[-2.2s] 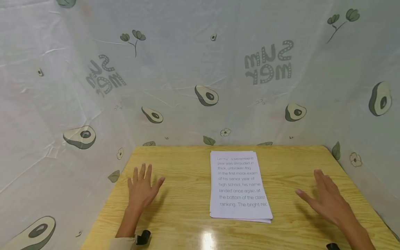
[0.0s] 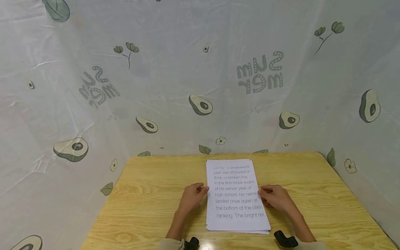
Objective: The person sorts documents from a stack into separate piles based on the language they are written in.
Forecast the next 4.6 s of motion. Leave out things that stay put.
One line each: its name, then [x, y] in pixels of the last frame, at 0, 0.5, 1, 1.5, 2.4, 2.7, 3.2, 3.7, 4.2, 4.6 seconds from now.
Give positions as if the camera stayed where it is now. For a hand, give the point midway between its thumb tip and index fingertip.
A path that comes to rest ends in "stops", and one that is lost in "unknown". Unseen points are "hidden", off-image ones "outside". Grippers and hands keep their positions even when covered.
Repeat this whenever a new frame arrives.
white sheet with English text: [234, 193] [230, 190] [226, 190] [227, 190] [228, 189] [228, 187] [230, 184] [238, 183] [246, 183] [253, 185]
stack of printed papers: [234, 195] [230, 192] [226, 192] stops
left hand: [210, 186] [210, 185] [207, 184] [208, 188] [209, 186] [207, 186] [209, 184] [217, 182] [224, 182] [231, 183]
right hand: [263, 189] [256, 189] [253, 189] [254, 190] [254, 187] [254, 186] [257, 186] [266, 184] [275, 186] [283, 187]

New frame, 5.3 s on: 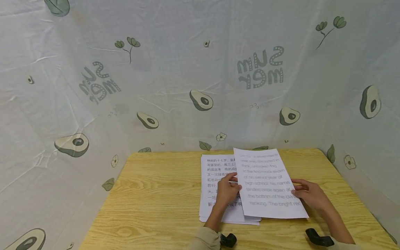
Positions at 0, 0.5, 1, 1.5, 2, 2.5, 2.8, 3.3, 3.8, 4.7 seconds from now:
white sheet with English text: [264, 181] [273, 184] [278, 185] [281, 185] [283, 187] stops
left hand: [243, 179] [250, 181] [255, 182] [258, 182] [260, 183] [260, 185] [260, 185] [254, 182] [237, 180] [205, 176]
right hand: [295, 185] [303, 187] [309, 188] [312, 189] [314, 190] [314, 191] [314, 192] [317, 191] [293, 187] [264, 178]

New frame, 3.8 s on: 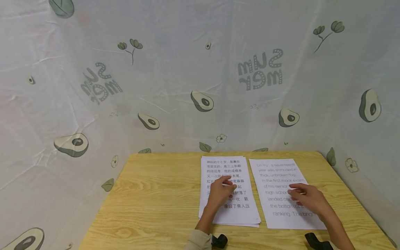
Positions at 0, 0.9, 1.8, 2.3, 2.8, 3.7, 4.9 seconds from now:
left hand: [237, 181] [205, 177] [206, 182] [208, 183] [208, 182] [209, 183] [204, 181]
right hand: [293, 188] [264, 179] [255, 185] [254, 186] [253, 185] [255, 185] [251, 181]

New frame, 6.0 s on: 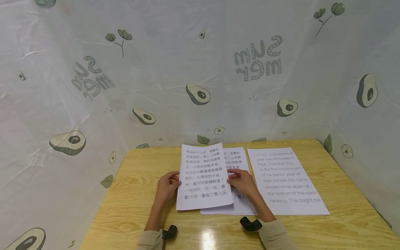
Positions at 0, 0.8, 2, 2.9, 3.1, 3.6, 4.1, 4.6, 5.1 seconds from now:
white sheet with Chinese text: [203, 176] [191, 178] [179, 179] [176, 181] stops
left hand: [184, 178] [172, 180] [159, 182] [156, 184] [156, 184] [154, 183] [164, 179] [189, 175] [205, 173]
right hand: [231, 176] [218, 178] [205, 180] [202, 182] [202, 183] [204, 181] [223, 177] [246, 177] [256, 176]

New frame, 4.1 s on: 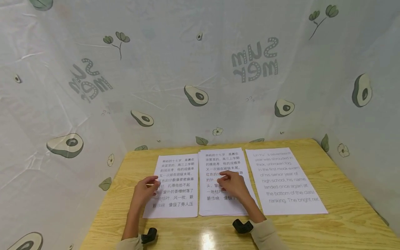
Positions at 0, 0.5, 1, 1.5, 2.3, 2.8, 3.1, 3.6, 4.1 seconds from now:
left hand: [163, 180] [187, 176] [204, 174] [205, 175] [205, 179] stops
right hand: [222, 177] [244, 177] [254, 177] [255, 177] [253, 179] stops

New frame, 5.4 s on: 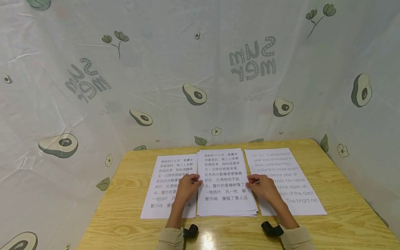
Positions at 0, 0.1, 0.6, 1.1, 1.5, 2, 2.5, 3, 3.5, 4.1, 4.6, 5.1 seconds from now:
white sheet with Chinese text: [224, 179] [224, 179] [224, 179] [224, 179] [224, 177] [222, 175] [212, 174] [204, 176] [196, 178] [189, 179] [183, 179] [176, 180]
left hand: [205, 179] [205, 179] [205, 179] [207, 177] [206, 178] [202, 176] [192, 177] [184, 179] [176, 180] [168, 181] [162, 182] [156, 183]
right hand: [251, 181] [250, 181] [250, 182] [250, 180] [251, 179] [250, 178] [240, 178] [232, 181] [223, 182] [215, 183] [208, 184] [202, 184]

